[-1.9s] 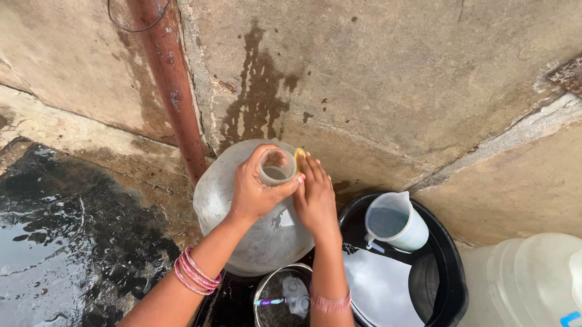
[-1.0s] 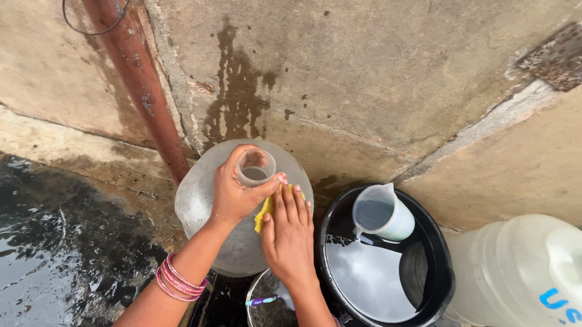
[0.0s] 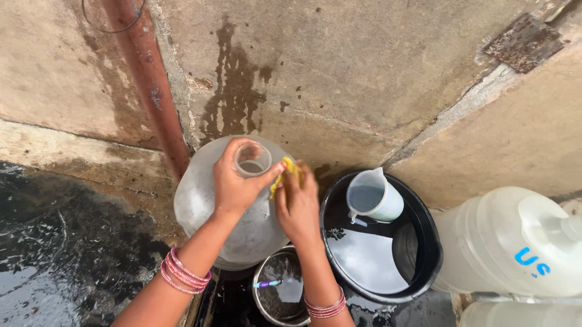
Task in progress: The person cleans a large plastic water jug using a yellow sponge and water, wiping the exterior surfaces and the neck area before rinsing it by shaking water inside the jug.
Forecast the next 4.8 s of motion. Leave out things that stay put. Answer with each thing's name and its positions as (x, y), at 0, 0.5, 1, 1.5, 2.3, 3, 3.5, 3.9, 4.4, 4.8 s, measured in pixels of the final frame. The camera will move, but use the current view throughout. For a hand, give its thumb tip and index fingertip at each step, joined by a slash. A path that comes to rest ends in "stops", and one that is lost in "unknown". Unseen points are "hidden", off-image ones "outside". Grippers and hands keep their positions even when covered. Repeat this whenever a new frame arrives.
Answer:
large clear plastic water jug: (236, 205) (169, 251) (161, 325) (155, 326) (90, 310) (88, 279) (95, 273) (110, 285) (100, 292) (98, 277)
yellow sponge: (285, 174) (210, 227) (213, 301) (103, 246) outside (133, 270) (191, 252) (226, 241) (240, 268) (160, 282)
left hand: (280, 165)/(258, 146) (215, 190)/(173, 174) (209, 292)/(207, 251) (202, 301)/(195, 261) (13, 305)/outside outside outside (11, 286)/outside (5, 272)/outside (19, 256)/outside
right hand: (281, 187)/(287, 165) (193, 260)/(202, 228) (191, 325)/(210, 290) (80, 295)/(84, 257) outside/(134, 298) (137, 296)/(149, 259) (245, 251)/(239, 248) (221, 255)/(224, 237) (241, 262)/(248, 248) (156, 312)/(168, 267)

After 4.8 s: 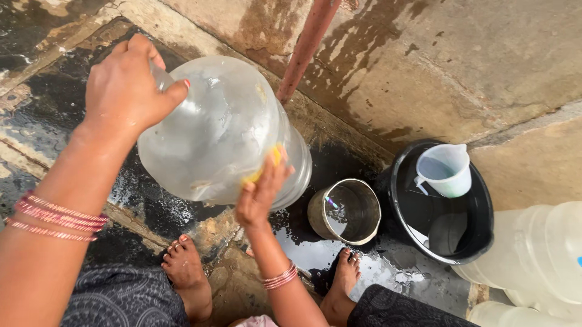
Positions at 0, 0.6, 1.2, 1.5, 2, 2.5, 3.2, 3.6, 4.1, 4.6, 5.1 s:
large clear plastic water jug: (226, 136) (221, 128) (215, 135) (216, 136) (219, 141) (222, 155) (216, 171) (227, 150) (205, 141) (186, 130) (190, 149)
yellow sponge: (265, 164) (239, 163) (303, 186) (278, 155) (285, 168) (265, 161) (220, 172) (240, 198) (283, 195) (227, 172) hidden
left hand: (183, 89)/(154, 67) (168, 79)/(136, 65) (166, 80)/(127, 45) (181, 81)/(151, 56) (188, 85)/(164, 58) (204, 86)/(177, 61) (236, 107)/(219, 80) (212, 84)/(188, 62) (143, 87)/(121, 72) (84, 71)/(66, 68) (102, 83)/(71, 64)
right hand: (257, 186)/(272, 156) (237, 184)/(257, 159) (305, 184)/(295, 177) (275, 176)/(280, 159) (275, 191)/(287, 167) (246, 183)/(268, 153) (208, 201)/(204, 173) (217, 214)/(233, 195) (260, 204)/(281, 191) (209, 191)/(241, 166) (305, 183)/(290, 186)

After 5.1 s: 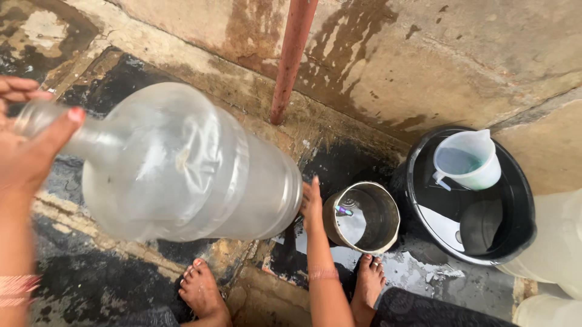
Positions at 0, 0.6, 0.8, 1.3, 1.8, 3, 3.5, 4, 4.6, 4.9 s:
large clear plastic water jug: (189, 166) (209, 169) (208, 201) (217, 223) (190, 231) (175, 219) (192, 212) (182, 209) (168, 214) (178, 172)
left hand: (84, 120)/(50, 106) outside outside outside (46, 137)/(34, 83) outside (8, 121)/outside outside outside outside
right hand: (315, 181)/(302, 184) (364, 191)/(346, 161) (345, 198)/(325, 184) (365, 228)/(333, 202) (317, 223)/(295, 203) (365, 199)/(334, 177) (316, 201)/(304, 202) (320, 190)/(302, 184) (344, 192)/(317, 178) (355, 170)/(321, 163)

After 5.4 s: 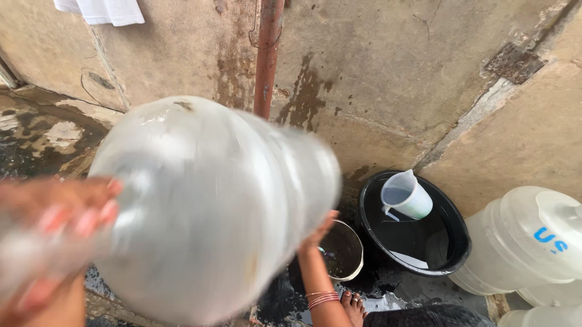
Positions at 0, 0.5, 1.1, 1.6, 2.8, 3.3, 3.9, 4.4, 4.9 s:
large clear plastic water jug: (209, 204) (218, 207) (266, 119) (310, 190) (295, 225) (327, 133) (292, 236) (328, 137) (292, 237)
left hand: (123, 188)/(108, 166) (111, 243)/(103, 202) (105, 160)/(121, 159) (163, 176)/(173, 188) (171, 165)/(166, 194) (116, 132)/(117, 125) (171, 172)/(167, 202) (136, 131)/(128, 124) (175, 175)/(169, 197)
right hand: (324, 210)/(310, 198) (331, 212)/(319, 201) (422, 126)/(435, 97) (444, 182)/(437, 175) (406, 196)/(406, 202) (513, 196)/(470, 166) (388, 195)/(391, 203) (540, 199)/(499, 161) (391, 197)/(402, 209)

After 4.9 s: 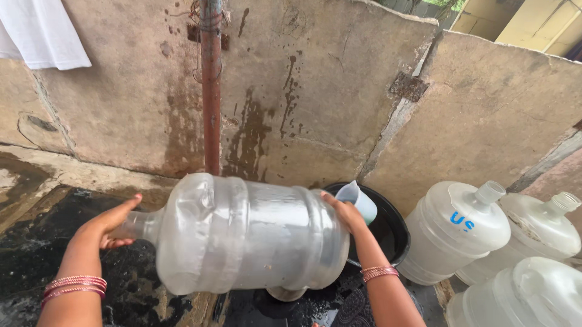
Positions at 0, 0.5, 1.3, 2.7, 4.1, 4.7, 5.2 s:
large clear plastic water jug: (250, 236) (257, 150) (250, 169) (272, 144) (258, 183) (304, 146) (266, 185)
left hand: (136, 194)/(131, 218) (88, 151)/(83, 152) (97, 169)/(100, 164) (99, 153)/(92, 159) (127, 169)/(133, 192) (111, 139)/(120, 134) (115, 149)/(136, 170)
right hand: (326, 190)/(340, 200) (406, 161)/(372, 138) (346, 175)/(347, 174) (395, 167)/(379, 147) (350, 169)/(347, 173) (408, 171)/(379, 149) (361, 177)/(356, 184)

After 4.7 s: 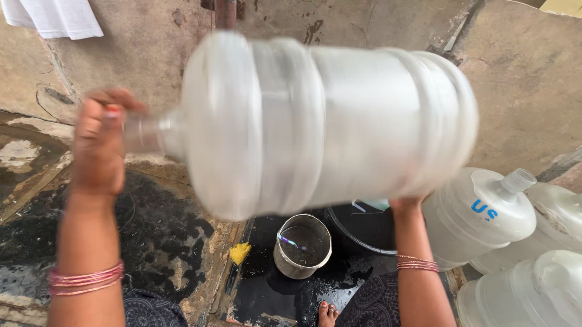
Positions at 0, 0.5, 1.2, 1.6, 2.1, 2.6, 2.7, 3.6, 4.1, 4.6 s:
large clear plastic water jug: (320, 127) (278, 169) (309, 131) (280, 189) (297, 107) (272, 195) (271, 211) (267, 179) (275, 109) (268, 152)
left hand: (122, 114)/(130, 109) (126, 127)/(148, 150) (135, 129)/(131, 134) (157, 160)/(164, 186) (135, 128)/(129, 117) (156, 166)/(155, 193) (159, 177)/(157, 199) (134, 153)/(147, 181) (116, 136)/(108, 125) (131, 146)/(131, 157)
right hand: (430, 158)/(399, 134) (377, 163)/(370, 171) (439, 153)/(411, 138) (371, 161)/(369, 168) (447, 149)/(413, 128) (356, 165)/(362, 176) (349, 171)/(360, 181) (369, 161)/(359, 163) (408, 156)/(389, 154) (399, 156)/(383, 143)

